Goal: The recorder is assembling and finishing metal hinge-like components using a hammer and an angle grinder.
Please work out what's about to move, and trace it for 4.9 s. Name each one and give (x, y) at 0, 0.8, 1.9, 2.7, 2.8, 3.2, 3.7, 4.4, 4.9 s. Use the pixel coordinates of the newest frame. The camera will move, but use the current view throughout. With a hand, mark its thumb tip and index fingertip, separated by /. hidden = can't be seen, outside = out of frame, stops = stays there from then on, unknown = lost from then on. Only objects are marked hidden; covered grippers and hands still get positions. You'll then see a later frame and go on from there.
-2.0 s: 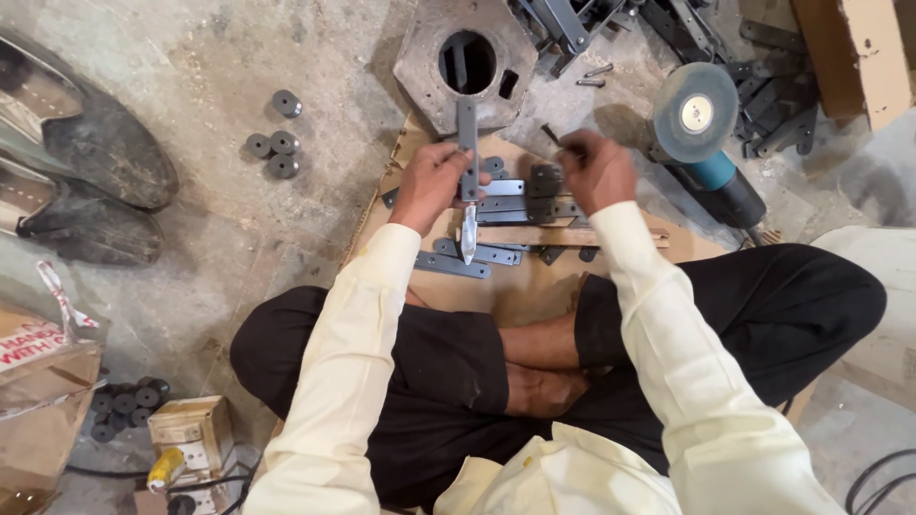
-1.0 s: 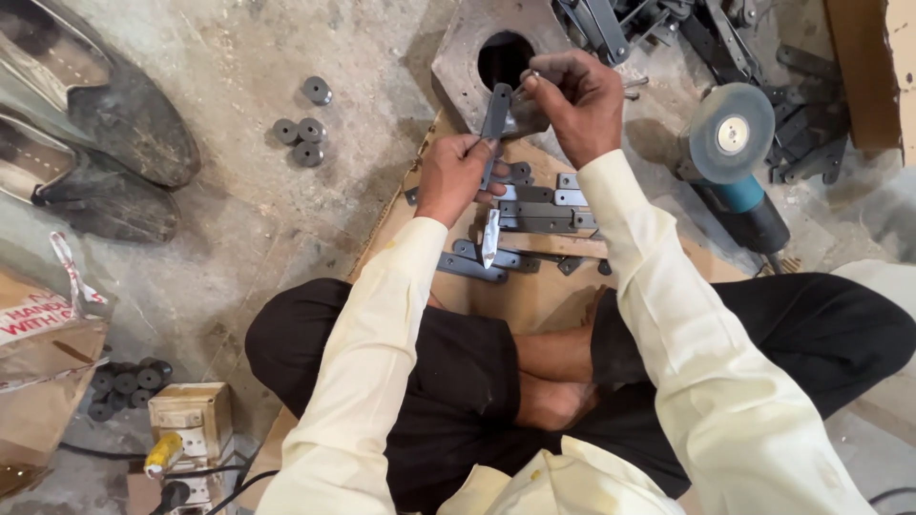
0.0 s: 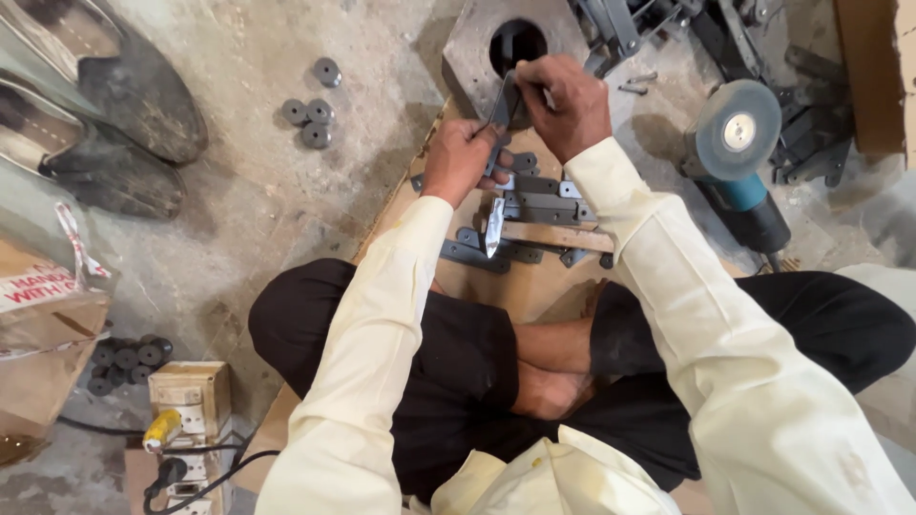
dark metal strip with holes: (499, 122) (495, 106) (500, 103) (502, 101) (504, 100) (513, 95) (499, 94) hidden hidden
wooden-handled hammer: (571, 237) (571, 237) (608, 210) (646, 120) (637, 129) (570, 101) (589, 74) (571, 81) (584, 88)
left hand: (496, 122)/(507, 140) (478, 98)/(468, 74) (510, 92)/(510, 80) (507, 93)/(508, 79) (508, 88)/(506, 75) (511, 92)/(511, 82) (492, 89)/(498, 65) (496, 92)/(505, 69) (502, 84)/(511, 65)
right hand: (523, 78)/(526, 73) (522, 91)/(524, 78) (587, 227)/(594, 193) (625, 131)/(644, 95) (605, 138)/(623, 115) (546, 82)/(555, 71) (555, 73)/(579, 49) (538, 78)/(542, 49) (531, 89)/(542, 50)

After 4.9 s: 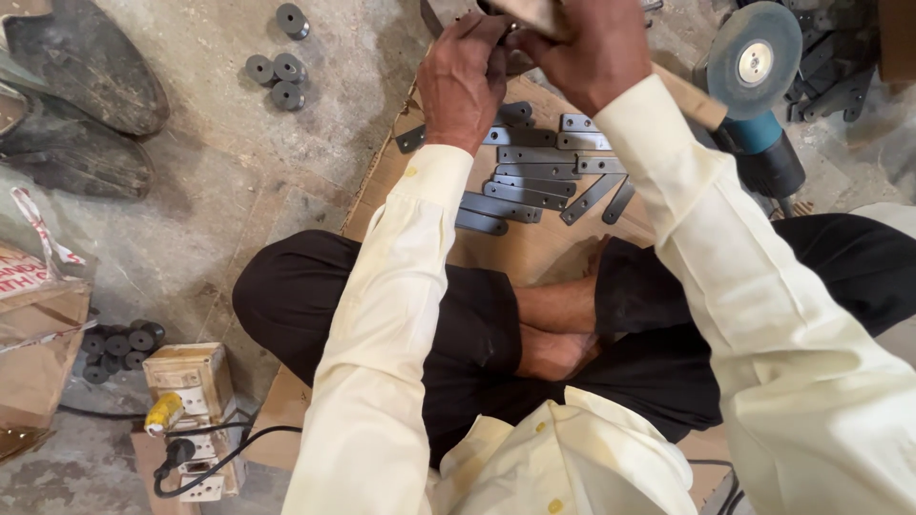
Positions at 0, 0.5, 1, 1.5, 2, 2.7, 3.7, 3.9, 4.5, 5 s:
dark metal strip with holes: hidden (501, 49) (501, 46) (501, 44) (495, 47) (471, 44) (473, 46) (469, 49) (464, 39) (464, 54)
small metal rivet pin: (512, 26) (512, 24) (516, 27) (513, 24) (506, 14) (497, 1) (490, 8) (486, 15) (482, 6) (480, 19)
wooden-handled hammer: (587, 40) (690, 94) (609, 91) (605, 78) (595, 81) (631, 46) (568, 77) (707, 50) (647, 61) (575, 97)
left hand: (495, 41)/(504, 18) (493, 36)/(502, 17) (491, 42)/(508, 18) (484, 42)/(503, 14) (494, 38)/(499, 16) (454, 53)/(446, 77) (457, 59)/(454, 80) (460, 58)/(461, 89) (460, 54)/(461, 88) (458, 65)/(469, 94)
right hand: (528, 45)/outside (659, 49)/(668, 36) (582, 95)/(603, 26) (581, 82)/(595, 10) (572, 91)/(590, 20) (608, 62)/outside (566, 72)/(580, 12) (646, 55)/outside (644, 83)/(769, 39) (569, 136)/(586, 84)

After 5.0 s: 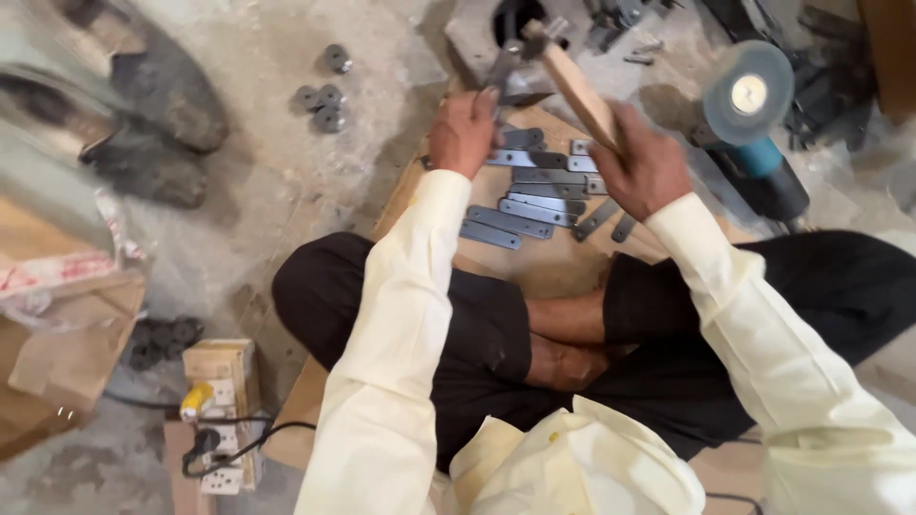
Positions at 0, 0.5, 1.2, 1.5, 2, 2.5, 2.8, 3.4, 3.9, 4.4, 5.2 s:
dark metal strip with holes: (495, 82) (483, 27) (438, 8) (509, 28) (538, 61) (546, 86) (546, 107) (508, 114) (503, 102) stops
small metal rivet pin: (511, 51) outside outside outside (568, 41) (568, 64) (576, 74) (527, 74) (531, 73) (532, 70) (532, 65)
wooden-handled hammer: (597, 117) (590, 184) (588, 194) stops
round metal spacer: (329, 119) (329, 119) (401, 132) (568, 47) (592, 49) (586, 74) (581, 80) (527, 73) (529, 75) (529, 74) (530, 66)
gray metal strip with holes: (525, 159) hidden hidden hidden hidden hidden hidden hidden hidden (618, 123) (547, 114)
left hand: (490, 91)/(499, 117) (481, 52)/(491, 26) (432, 14)/(454, 18) (499, 4)/(524, 59) (533, 40)/(535, 99) (548, 67)/(539, 116) (545, 84)/(550, 138) (513, 108)/(520, 129) (495, 100)/(492, 119) (502, 105)/(502, 125) (505, 104)/(515, 122)
right hand: (592, 153)/(607, 107) (547, 192)/(548, 160) (396, 145)/(399, 124) (590, 69)/(591, 41) (622, 57)/(601, 46) (612, 80)/(598, 59) (595, 87)/(594, 64) (535, 88)/(541, 55) (527, 142)/(518, 117) (625, 96)/(622, 94) (562, 90)/(553, 96)

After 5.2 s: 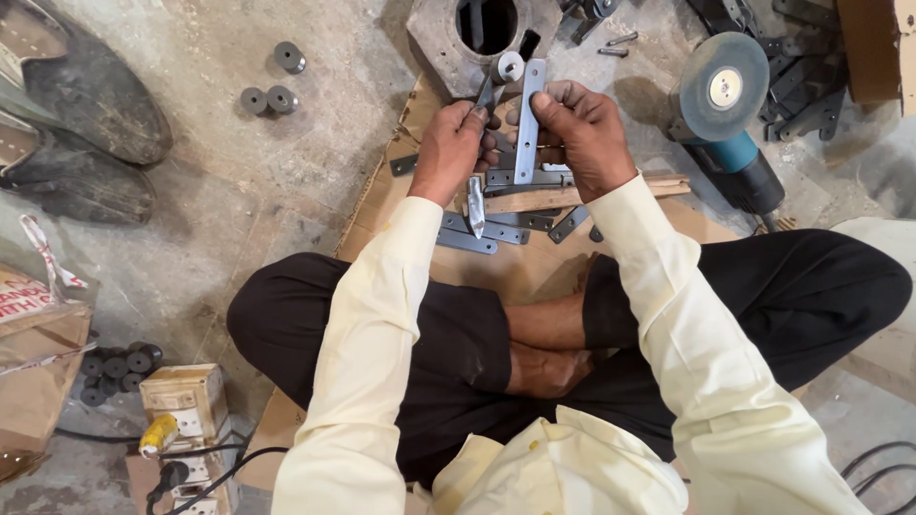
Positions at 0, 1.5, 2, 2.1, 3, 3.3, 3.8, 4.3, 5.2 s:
small metal rivet pin: (510, 66) (509, 68) (509, 65) (509, 64) (511, 59) (510, 62) (522, 65) (521, 75) (536, 76)
gray metal strip with holes: (528, 122) (531, 126) (521, 119) (520, 117) (484, 96) (482, 98) (490, 102) (494, 109) (505, 109)
teal angle grinder: (731, 146) (731, 146) (731, 146) (731, 146) (731, 146) (731, 146) (744, 152) (750, 119) (776, 88)
left hand: (483, 108)/(494, 127) (480, 109)/(490, 127) (481, 112)/(493, 128) (481, 112)/(491, 128) (487, 101)/(470, 97) (476, 107)/(471, 130) (483, 112)/(481, 138) (485, 122)/(490, 143) (492, 121)/(495, 138)
right hand: (543, 96)/(534, 102) (547, 97)/(526, 107) (521, 90)/(518, 108) (519, 90)/(518, 106) (504, 72)/(503, 99) (598, 188)/(622, 189) (734, 196)/(734, 137) (766, 81)/(703, 139) (780, 98)/(738, 87)

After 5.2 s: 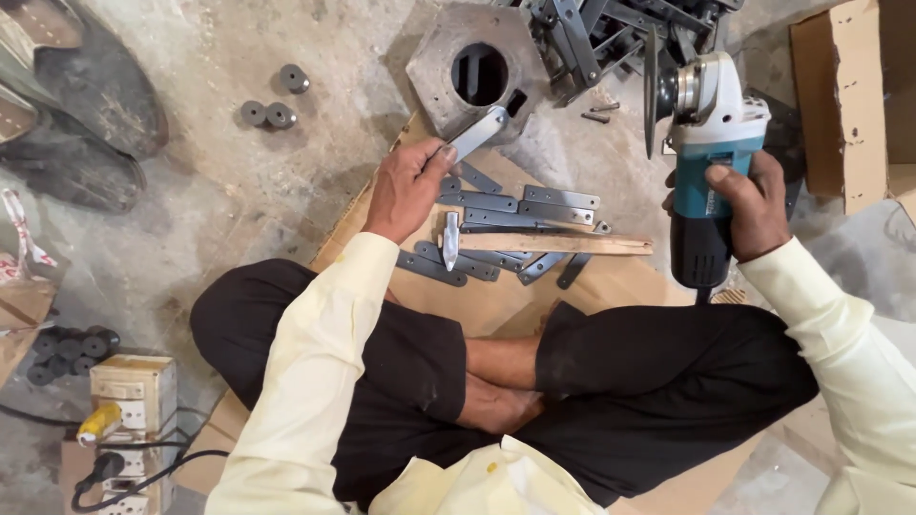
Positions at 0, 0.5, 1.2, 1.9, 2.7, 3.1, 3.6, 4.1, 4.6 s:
teal angle grinder: (711, 164) (631, 152) (582, 168) (585, 165) (580, 175) (585, 169) (582, 177) (581, 176) (640, 168)
right hand: (718, 174)/(686, 157) (617, 186)/(678, 141) (574, 200)/(631, 153) (572, 204)/(624, 150) (568, 208)/(619, 159) (571, 200)/(624, 154) (575, 202)/(631, 170) (572, 205)/(622, 158) (617, 195)/(669, 151)

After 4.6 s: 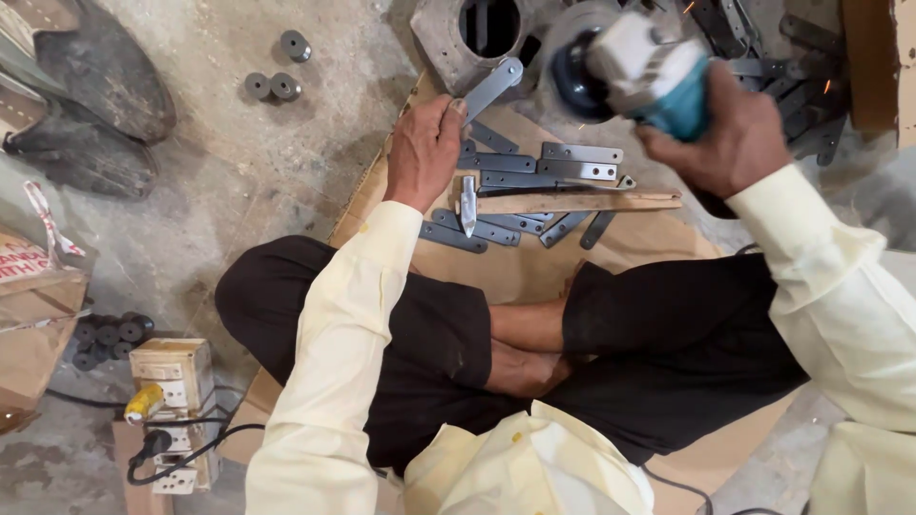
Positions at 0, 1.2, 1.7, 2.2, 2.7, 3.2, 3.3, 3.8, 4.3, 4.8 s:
small metal rivet pin: (511, 69) (505, 61) (498, 62) (489, 48) (484, 39) (486, 48) (484, 51) (480, 47) (486, 50) hidden
wooden-handled hammer: (560, 202) (560, 202) (560, 202) (563, 197) (622, 147) (617, 98) (676, 77) (657, 75) (689, 89) (583, 118)
gray metal strip with holes: (479, 97) (470, 92) (465, 94) (459, 82) (454, 75) (454, 81) (454, 82) (452, 79) stops
teal angle grinder: (673, 94) (768, 136) (733, 160) stops
left hand: (457, 103)/(458, 121) (453, 99)/(457, 127) (445, 99)/(449, 112) (439, 90)/(448, 114) (441, 82)/(441, 109) (446, 89)/(433, 106) stops
right hand: (641, 138)/(696, 85) (715, 207)/(715, 174) (749, 222)/(775, 213) (567, 198)/(563, 178) (605, 191)/(631, 155) (581, 149)/(602, 107) (615, 151)/(618, 120) (609, 139)/(623, 124) (644, 124)/(646, 90) (570, 147)/(589, 141)

